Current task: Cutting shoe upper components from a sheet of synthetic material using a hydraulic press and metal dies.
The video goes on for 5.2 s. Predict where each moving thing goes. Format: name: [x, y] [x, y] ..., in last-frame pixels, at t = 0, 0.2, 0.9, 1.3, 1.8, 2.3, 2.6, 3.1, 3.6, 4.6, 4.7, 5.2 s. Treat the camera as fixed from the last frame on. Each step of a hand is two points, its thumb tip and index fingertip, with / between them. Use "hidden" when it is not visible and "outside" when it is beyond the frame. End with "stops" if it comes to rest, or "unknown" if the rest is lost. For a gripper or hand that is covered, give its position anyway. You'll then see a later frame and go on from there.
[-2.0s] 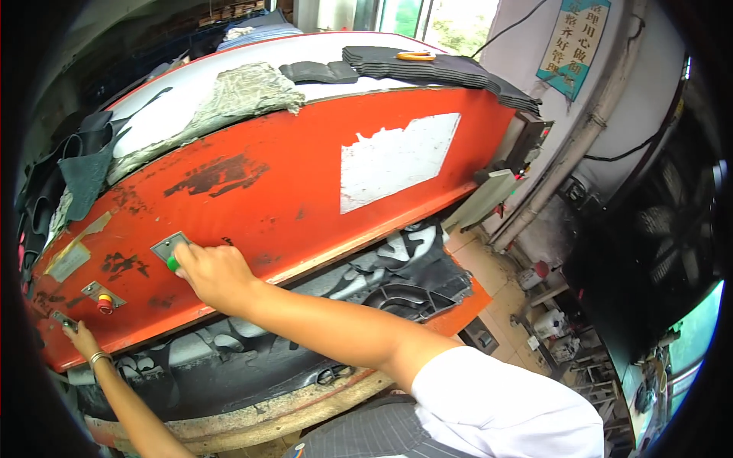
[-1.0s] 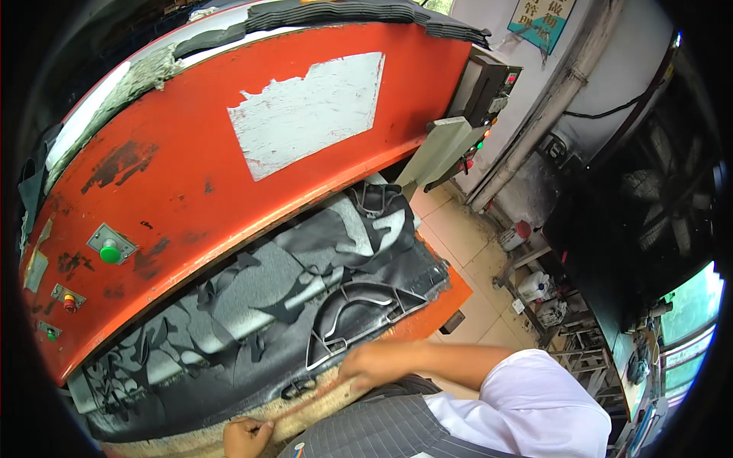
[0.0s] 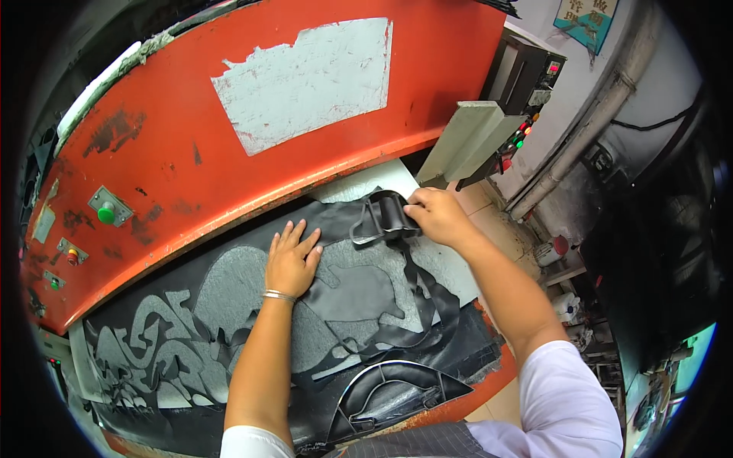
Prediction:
T-shaped metal cutting die: [384, 219] [465, 235] [361, 213] [359, 203] [372, 199] [361, 244] [361, 244] hidden hidden [359, 216] stops
black synthetic sheet with cutouts: [269, 309] [262, 309] [261, 309] [251, 311] stops
left hand: [318, 249]/[316, 231] [313, 248]/[311, 228] [314, 247]/[311, 227] [317, 237]/[308, 221] [326, 225]/[317, 214] [309, 244]/[297, 222] [112, 332]/[101, 322] [67, 374]/[62, 364] outside [291, 277]/[281, 253] [297, 279]/[286, 255] unknown
right hand: [411, 209]/[415, 206] [476, 231]/[482, 236] [385, 212]/[390, 209] [383, 222]/[388, 202] [392, 229]/[391, 207] [403, 218]/[411, 189] [354, 311]/[357, 278] [83, 348]/[81, 339] [195, 436]/[190, 423] [331, 235]/[335, 225] [335, 232]/[339, 225] [346, 234]/[348, 231]

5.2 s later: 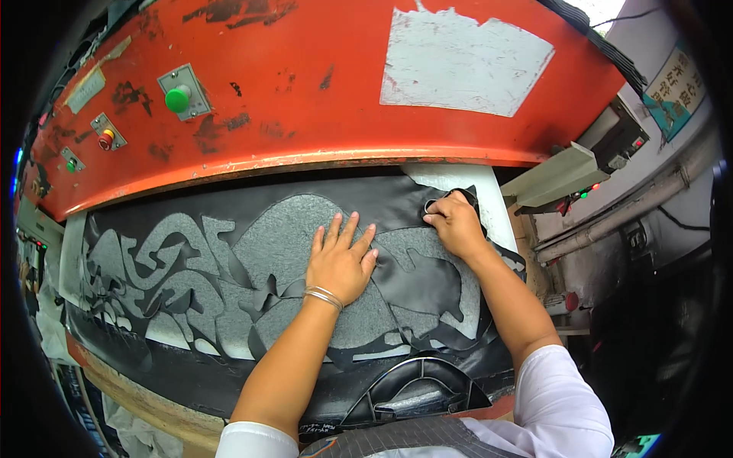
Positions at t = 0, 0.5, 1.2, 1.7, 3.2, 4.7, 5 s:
T-shaped metal cutting die: [451, 210] [453, 206] [452, 208] [456, 188] [519, 270] [368, 245] [370, 235]
bunch of black cut shoe pieces: hidden hidden hidden hidden [444, 233] [102, 236] [76, 234]
right hand: [428, 218]/[432, 215] [418, 201]/[429, 209] [462, 235]/[475, 231] [460, 216]/[468, 217] [499, 280]/[500, 269] [243, 252]/[249, 202] [134, 185]/[141, 171]

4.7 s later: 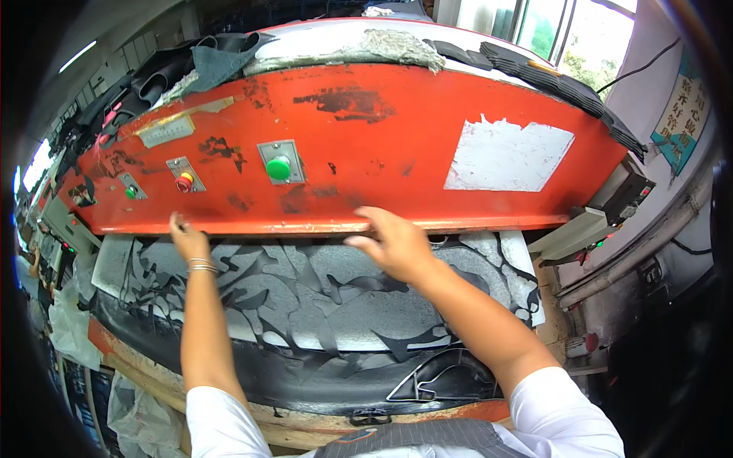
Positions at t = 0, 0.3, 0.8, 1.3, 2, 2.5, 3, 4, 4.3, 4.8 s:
T-shaped metal cutting die: [436, 239] [434, 238] [431, 237] [429, 236] [430, 229] [378, 344] [341, 427] [322, 404] stops
black synthetic sheet with cutouts: [315, 286] [315, 286] [315, 286] [315, 286] [315, 286] [315, 286] [315, 286] [315, 286] [363, 277] [373, 273]
bunch of black cut shoe pieces: [182, 228] [140, 223] [184, 311] [297, 429] [303, 435] [324, 429] [313, 438] [297, 425] [367, 433] [380, 433]
left hand: [183, 220]/[174, 212] [132, 205]/[129, 196] [334, 425]/[333, 424] [343, 417]/[336, 417] [348, 422]/[341, 420] [333, 418]/[330, 409] [337, 446]/[322, 423] [322, 414]/[322, 406] [370, 441]/[374, 443] [383, 436]/[380, 430]
right hand: [352, 242]/[362, 209] [274, 183]/[284, 174] [313, 321]/[321, 310] [432, 250]/[435, 239] [432, 242]/[435, 239] [415, 363]/[412, 351] [357, 437]/[355, 432] [537, 280]/[526, 290] [499, 289]/[496, 288] [527, 305]/[523, 311]

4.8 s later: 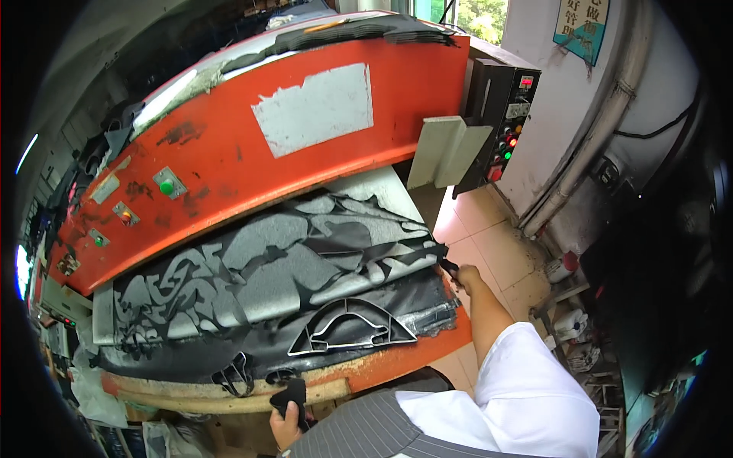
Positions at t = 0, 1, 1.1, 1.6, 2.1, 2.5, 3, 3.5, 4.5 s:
small curved metal cutting die: [282, 376] hidden hidden hidden hidden hidden hidden [300, 317] [319, 243]
black synthetic sheet with cutouts: [269, 263] [270, 257] [271, 260] [265, 287] stops
bunch of black cut shoe pieces: [290, 400] [465, 250] [463, 266] [518, 305] [303, 403] outside hidden hidden hidden
left hand: [290, 401]/[294, 397] [433, 227]/[423, 223] [433, 228]/[423, 225] [444, 235]/[437, 228] [299, 404]/[297, 391] outside outside [220, 392]/[217, 385] [328, 292]/[323, 269]
right hand: [450, 249]/[449, 257] [472, 259]/[468, 257] [470, 268]/[468, 267] [528, 299]/[527, 297] [333, 405]/[317, 390] [324, 355]/[307, 348] [318, 390]/[303, 373] [301, 316]/[297, 312] [329, 261]/[320, 235]

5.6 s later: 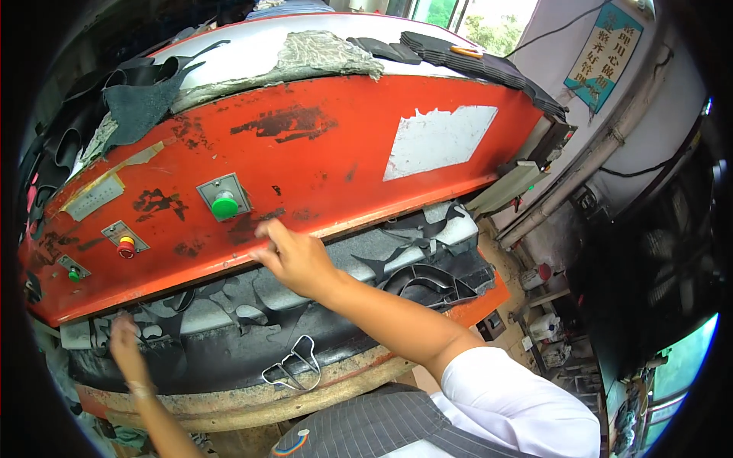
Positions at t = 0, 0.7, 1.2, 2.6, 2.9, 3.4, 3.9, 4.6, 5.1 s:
small curved metal cutting die: hidden [367, 209] [364, 209] [395, 211] [399, 213] [399, 213] [399, 213] [394, 216] [442, 216]
left hand: [126, 324]/[128, 317] [269, 402]/[268, 405] [267, 391]/[267, 404] [264, 404]/[266, 414] [153, 336]/[157, 331] [99, 318]/[83, 302] [286, 402]/[285, 402] [283, 393]/[279, 400] [279, 398]/[280, 409]
right hand: [254, 254]/[265, 232] [365, 217]/[377, 207] [358, 215]/[372, 208] [391, 234]/[395, 202] [310, 251]/[315, 219] [230, 242]/[248, 214] [360, 241]/[368, 240] [387, 218]/[398, 208] [439, 208]/[436, 208]

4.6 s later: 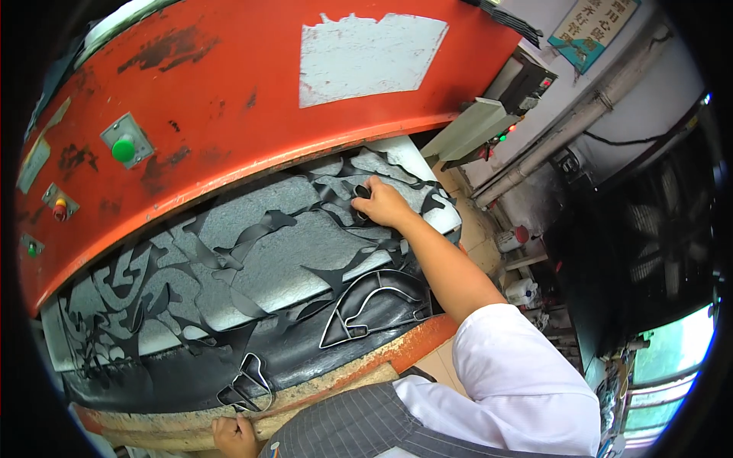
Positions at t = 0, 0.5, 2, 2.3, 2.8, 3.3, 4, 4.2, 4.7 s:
small curved metal cutting die: [361, 200] [424, 202] hidden hidden hidden [384, 197] [242, 387] [202, 422] [78, 365]
right hand: [353, 204]/[368, 188] [420, 191]/[417, 190] [101, 221]/[118, 176] [142, 218]/[162, 192] [341, 191]/[350, 197] [381, 187]/[398, 188] [258, 391]/[234, 374] [219, 423]/[194, 416] [83, 355]/[76, 363]

